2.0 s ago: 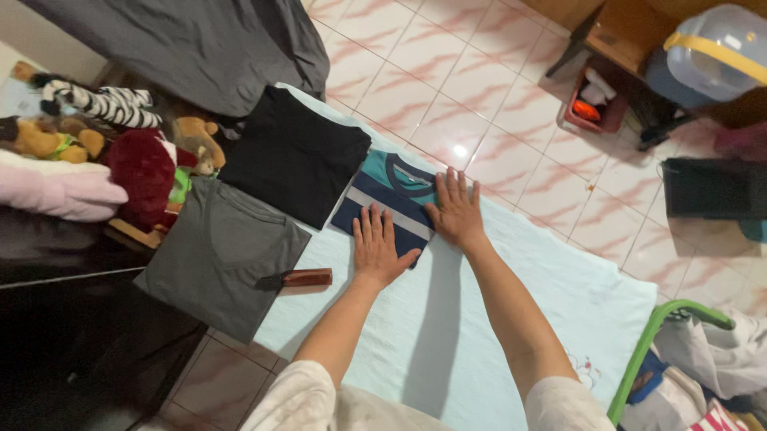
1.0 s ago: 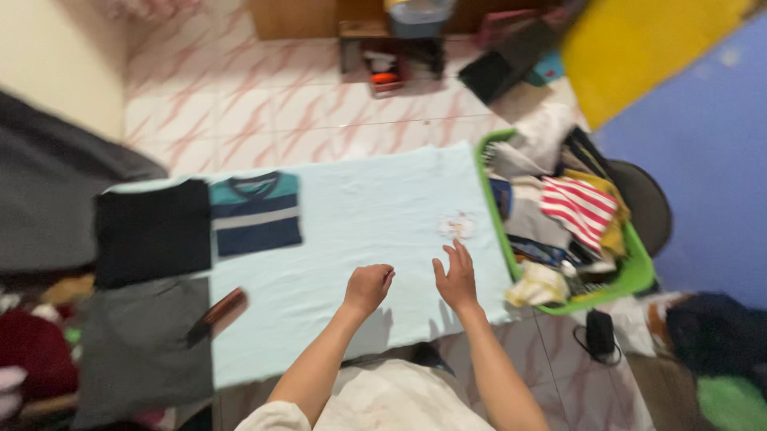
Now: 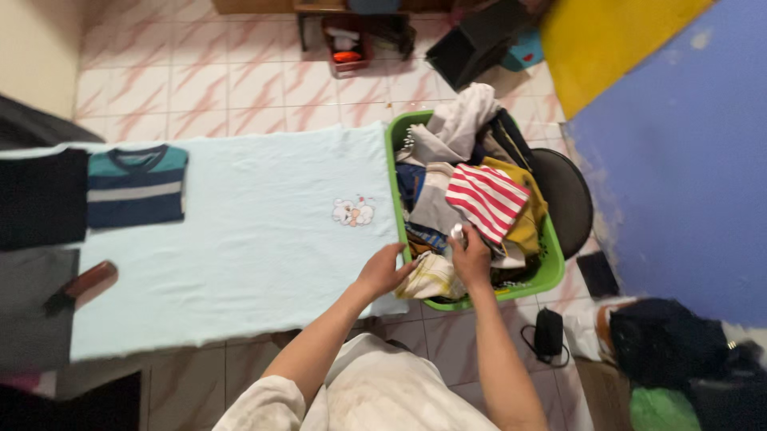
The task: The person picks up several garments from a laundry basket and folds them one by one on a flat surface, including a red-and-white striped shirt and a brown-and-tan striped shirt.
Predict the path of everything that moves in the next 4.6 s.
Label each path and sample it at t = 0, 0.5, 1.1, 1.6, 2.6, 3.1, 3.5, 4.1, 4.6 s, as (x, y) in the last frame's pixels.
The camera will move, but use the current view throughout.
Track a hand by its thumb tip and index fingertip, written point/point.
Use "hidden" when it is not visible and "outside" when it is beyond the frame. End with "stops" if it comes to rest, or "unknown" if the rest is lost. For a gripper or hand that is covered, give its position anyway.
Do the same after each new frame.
brown spray bottle with black cap: (83, 287) (83, 287) (83, 287) (83, 287) (83, 287) (83, 287) (121, 275) (177, 258) (285, 247)
small clear spray bottle with white cap: (458, 235) (348, 228) (201, 269) (160, 246) (152, 224) (154, 235) (111, 218) (190, 255) (308, 279)
left hand: (417, 263)/(403, 243) (346, 256)/(341, 242) (215, 292)/(204, 285) (168, 289)/(164, 280) (149, 249)/(146, 237) (141, 256)/(143, 246) (102, 254)/(100, 241) (167, 271)/(170, 256) (282, 262)/(285, 259)
right hand: (450, 240)/(460, 228) (349, 215)/(350, 202) (193, 240)/(191, 250) (158, 225)/(159, 248) (152, 205)/(152, 223) (158, 206)/(155, 227) (109, 196)/(108, 216) (170, 258)/(185, 248) (289, 271)/(300, 271)

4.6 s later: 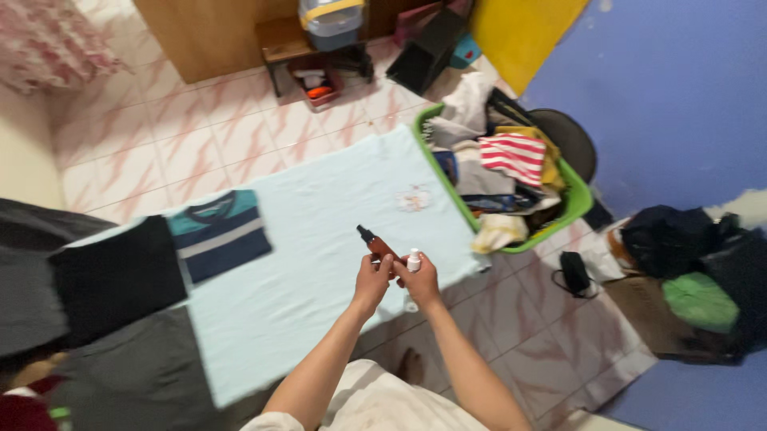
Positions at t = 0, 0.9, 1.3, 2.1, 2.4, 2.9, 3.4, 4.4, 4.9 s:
red-and-white striped shirt: (513, 157) (513, 157) (513, 157) (503, 158) (515, 154) (504, 157) (459, 179) (403, 237) (377, 221)
brown spray bottle with black cap: (378, 247) (448, 201) (455, 203) (455, 203) (455, 203) hidden hidden hidden hidden
small clear spray bottle with white cap: (413, 263) (516, 213) (522, 196) hidden hidden hidden hidden hidden hidden
left hand: (389, 255)/(383, 255) (468, 201)/(452, 204) (501, 192)/(487, 192) (525, 188)/(518, 186) (534, 186)/(523, 182) (509, 169)/(507, 168) (413, 210)/(413, 205) (333, 259)/(328, 263) (305, 248)/(291, 241)
right hand: (395, 262)/(402, 260) (509, 219)/(515, 213) (517, 201)/(522, 192) (534, 165)/(541, 154) (537, 145)/(536, 143) (507, 164)/(504, 165) (516, 124)/(510, 123) (449, 166)/(450, 161) (427, 156)/(425, 148)

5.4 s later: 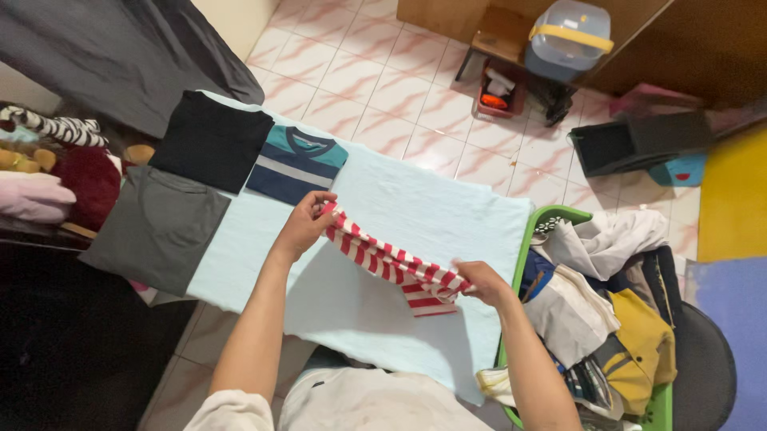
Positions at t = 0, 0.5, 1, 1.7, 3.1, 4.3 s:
red-and-white striped shirt: (393, 262) (401, 240) (449, 214) (374, 260) (380, 273) (378, 271)
left hand: (337, 213)/(336, 200) (348, 191)/(349, 174) (334, 168)/(341, 159) (287, 280)/(296, 273) (384, 213)/(383, 206) (437, 234)/(451, 228)
right hand: (455, 263)/(457, 277) (503, 237)/(502, 234) (577, 249)/(579, 249) (421, 345)/(420, 333) (461, 225)/(464, 228) (462, 250)/(467, 249)

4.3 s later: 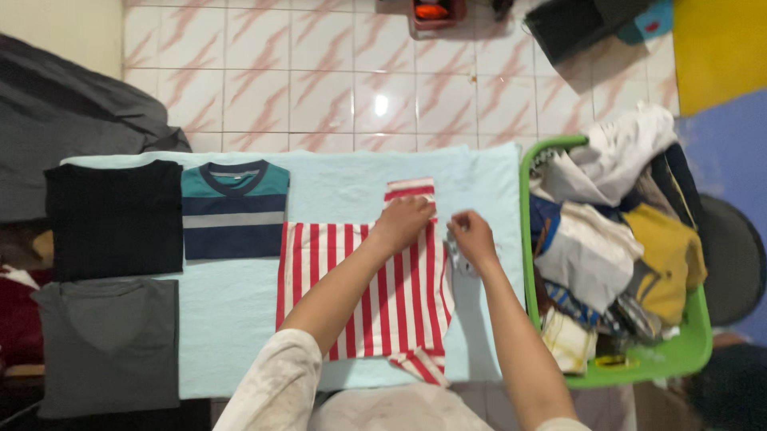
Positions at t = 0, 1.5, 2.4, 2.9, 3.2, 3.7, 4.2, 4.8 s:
left hand: (419, 221)/(431, 210) (324, 363)/(317, 352) (301, 245)/(298, 236) (299, 224)/(296, 214) (295, 225)/(297, 216) (353, 286)/(335, 256) (363, 252)/(341, 221) (363, 308)/(343, 277)
right hand: (450, 222)/(455, 218) (429, 354)/(436, 350) (429, 220)/(433, 215) (422, 191)/(423, 178) (425, 188)/(428, 176) (379, 277)/(390, 241) (372, 250)/(384, 216) (373, 304)/(387, 269)

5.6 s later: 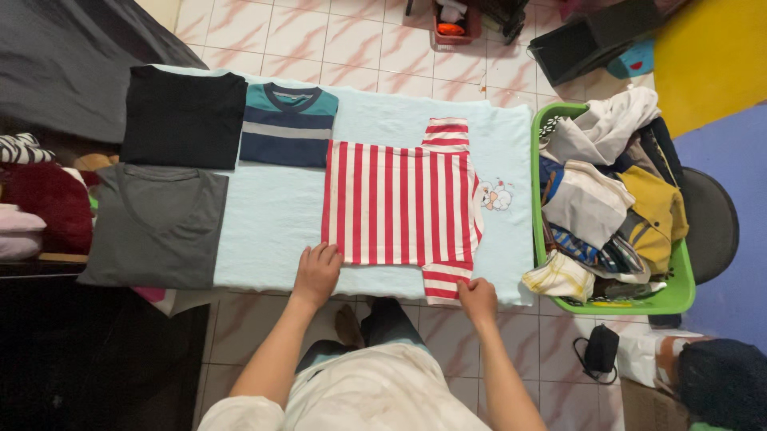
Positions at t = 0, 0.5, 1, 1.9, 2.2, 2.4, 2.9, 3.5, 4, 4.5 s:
red-and-white striped shirt: (400, 206) (404, 196) stops
left hand: (338, 263)/(339, 253) (334, 231)/(333, 227) (339, 222)/(330, 211) (333, 230)/(324, 221) (336, 232)/(322, 221) (336, 235)/(321, 223) (401, 267)/(401, 232) (382, 260)/(372, 228) (370, 253)/(342, 224) (433, 194)/(431, 190)
right hand: (458, 281)/(469, 286) (488, 234)/(479, 228) (464, 215)/(478, 196) (477, 233)/(479, 235) (476, 235)/(478, 242) (477, 240)/(479, 244) (404, 257)/(415, 231) (415, 260)/(431, 230) (454, 250)/(470, 227) (465, 199)/(462, 183)

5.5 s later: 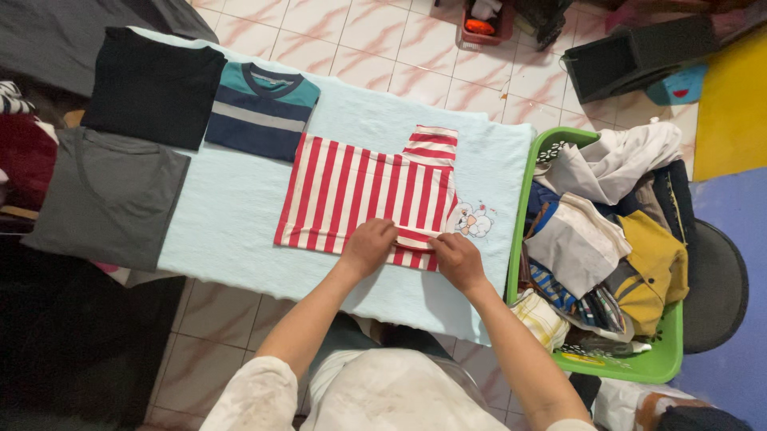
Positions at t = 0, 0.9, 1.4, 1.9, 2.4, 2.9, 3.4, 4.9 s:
red-and-white striped shirt: (368, 200) (370, 206) (370, 206) (377, 205) (374, 196) (367, 205) (368, 210) (362, 215)
left hand: (391, 240)/(394, 230) (402, 263)/(402, 228) (379, 237)/(367, 205) (324, 153)/(328, 139) (318, 151)/(322, 148) (302, 188)/(306, 183) (306, 191)/(307, 180) (307, 171)/(300, 178)
right hand: (439, 247)/(431, 240) (420, 266)/(424, 231) (433, 237)/(436, 218) (446, 155)/(469, 139) (459, 153)/(465, 150) (446, 226)/(443, 209) (445, 204)/(459, 210) (451, 200)/(456, 208)

